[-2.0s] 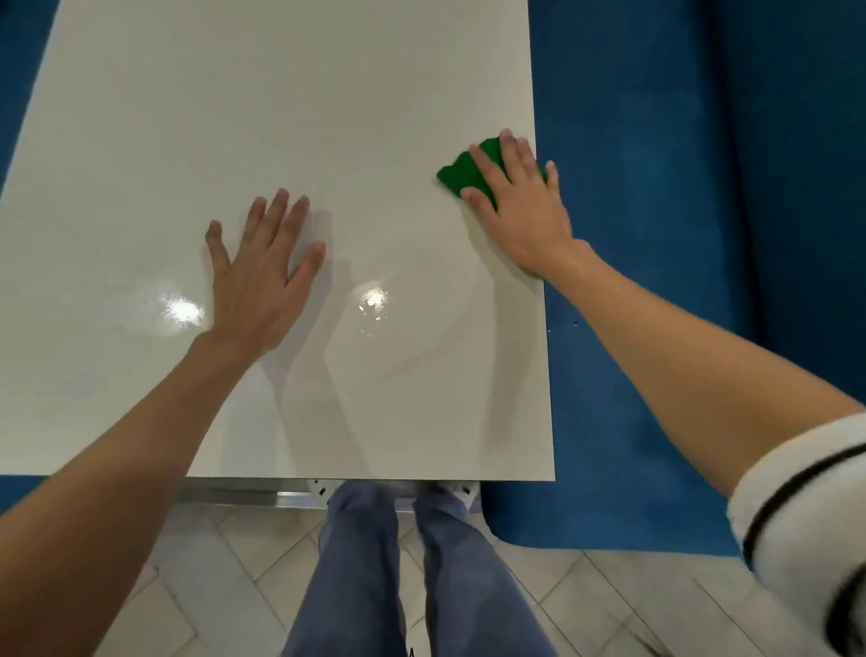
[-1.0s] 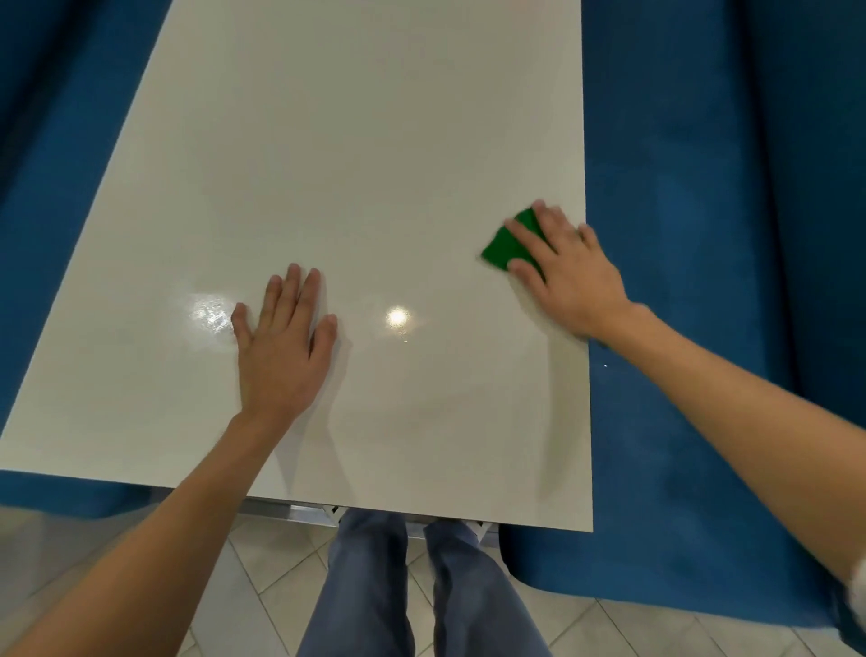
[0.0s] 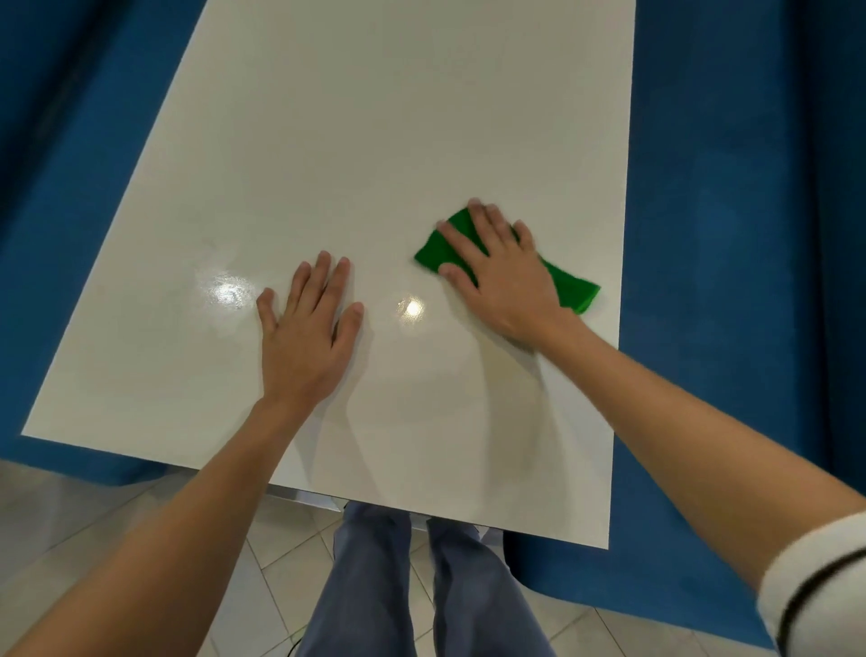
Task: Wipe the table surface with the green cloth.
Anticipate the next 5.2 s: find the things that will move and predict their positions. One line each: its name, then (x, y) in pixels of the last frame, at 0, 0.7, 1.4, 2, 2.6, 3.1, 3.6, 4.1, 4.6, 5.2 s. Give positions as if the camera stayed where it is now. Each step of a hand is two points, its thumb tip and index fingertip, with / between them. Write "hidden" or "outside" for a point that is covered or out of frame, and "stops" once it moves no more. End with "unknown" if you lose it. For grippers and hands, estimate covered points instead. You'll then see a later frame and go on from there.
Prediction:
green cloth: (501, 265) (458, 265) (433, 284) (559, 255) (569, 240) (549, 386) (519, 427) (486, 304) (541, 371) (547, 450)
left hand: (351, 306)/(341, 265) (348, 307)/(341, 265) (336, 302)/(338, 263) (336, 299)/(335, 257) (341, 304)/(342, 262) (343, 303)/(343, 265) (343, 308)/(341, 266) (340, 308)/(338, 267) (319, 353)/(314, 309) (320, 356)/(315, 312)
right hand: (449, 264)/(448, 222) (404, 272)/(400, 228) (379, 294)/(376, 249) (515, 249)/(516, 207) (556, 247)/(569, 209) (520, 404)/(506, 354) (466, 453)/(444, 398) (433, 305)/(434, 259) (489, 394)/(466, 345) (500, 483)/(466, 432)

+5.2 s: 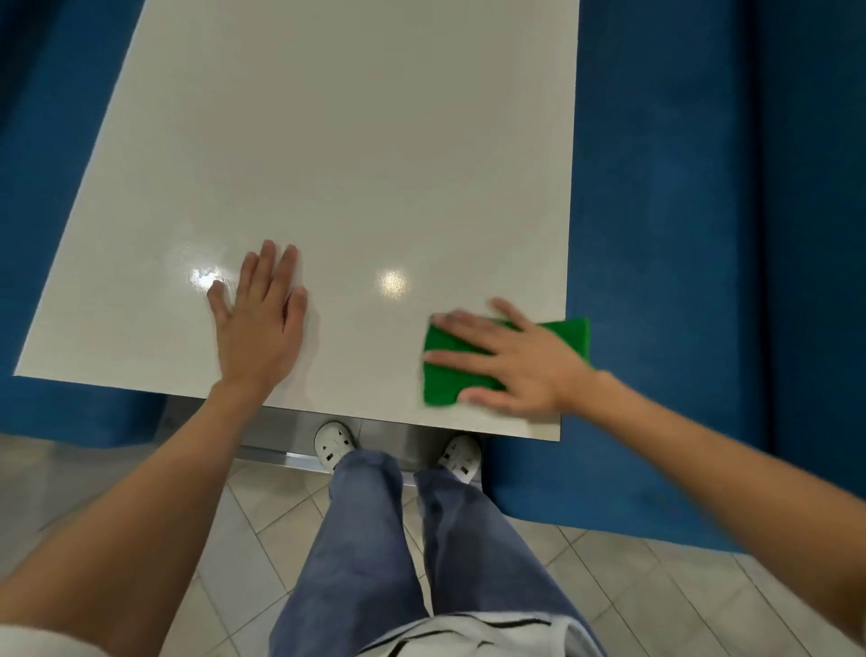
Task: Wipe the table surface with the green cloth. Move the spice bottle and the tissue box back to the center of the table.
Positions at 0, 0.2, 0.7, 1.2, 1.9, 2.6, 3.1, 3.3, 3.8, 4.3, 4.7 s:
green cloth: (503, 360) (509, 235) (429, 367) (395, 222) (303, 191) (190, 223) (157, 327) (212, 296) (217, 312) (217, 312) hidden
left hand: (294, 289)/(287, 251) (296, 290)/(288, 250) (257, 277)/(255, 242) (118, 285)/(94, 256) (70, 281)/(47, 258) (28, 292)/(51, 270) outside outside/(7, 218) (170, 162)/(195, 157) outside/(351, 9) outside
right hand: (461, 388)/(431, 349) (486, 249)/(474, 211) (379, 393)/(354, 348) (332, 205)/(351, 165) (231, 184)/(239, 144) (117, 237)/(105, 203) (90, 363)/(60, 333) (136, 322)/(116, 284) (249, 184)/(251, 184) (503, 9)/(486, 21) outside

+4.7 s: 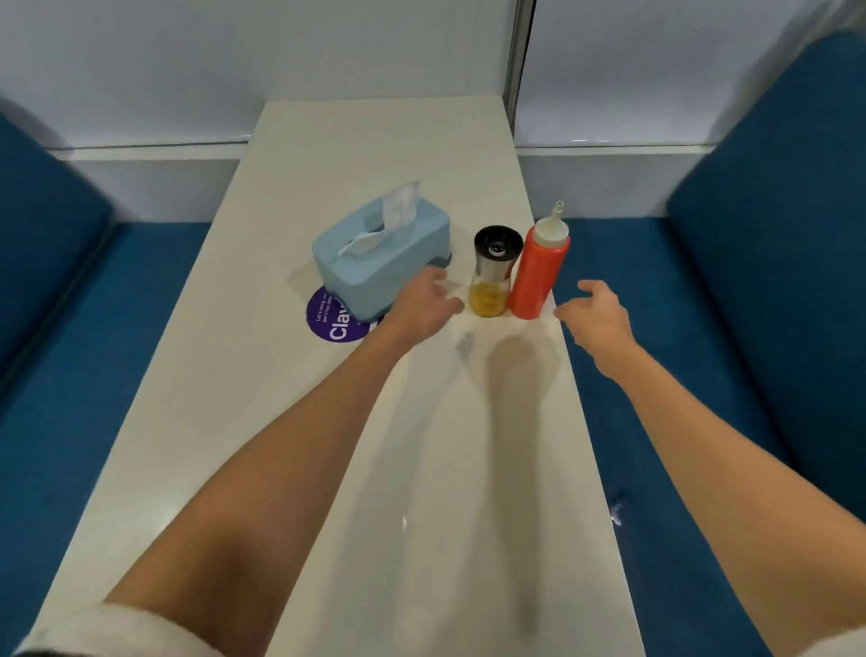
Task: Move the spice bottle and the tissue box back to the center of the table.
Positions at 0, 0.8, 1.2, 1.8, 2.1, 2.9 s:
glass spice bottle with black cap: (494, 271) (449, 288) (334, 363) (333, 377) stops
red squeeze bottle: (540, 267) (504, 287) (394, 348) (381, 370) stops
light blue tissue box: (382, 253) (382, 253) (382, 253) (382, 253) (382, 253) (376, 298)
left hand: (463, 305)/(445, 276) (473, 311)/(455, 281) (358, 383)/(340, 353) (293, 406)/(300, 334) (292, 283)/(300, 278) (304, 301)/(323, 285)
right hand: (560, 307)/(583, 280) (480, 317)/(497, 283) (381, 383)/(391, 344) (403, 390)/(431, 315) (453, 225)/(472, 198) (440, 306)/(436, 286)

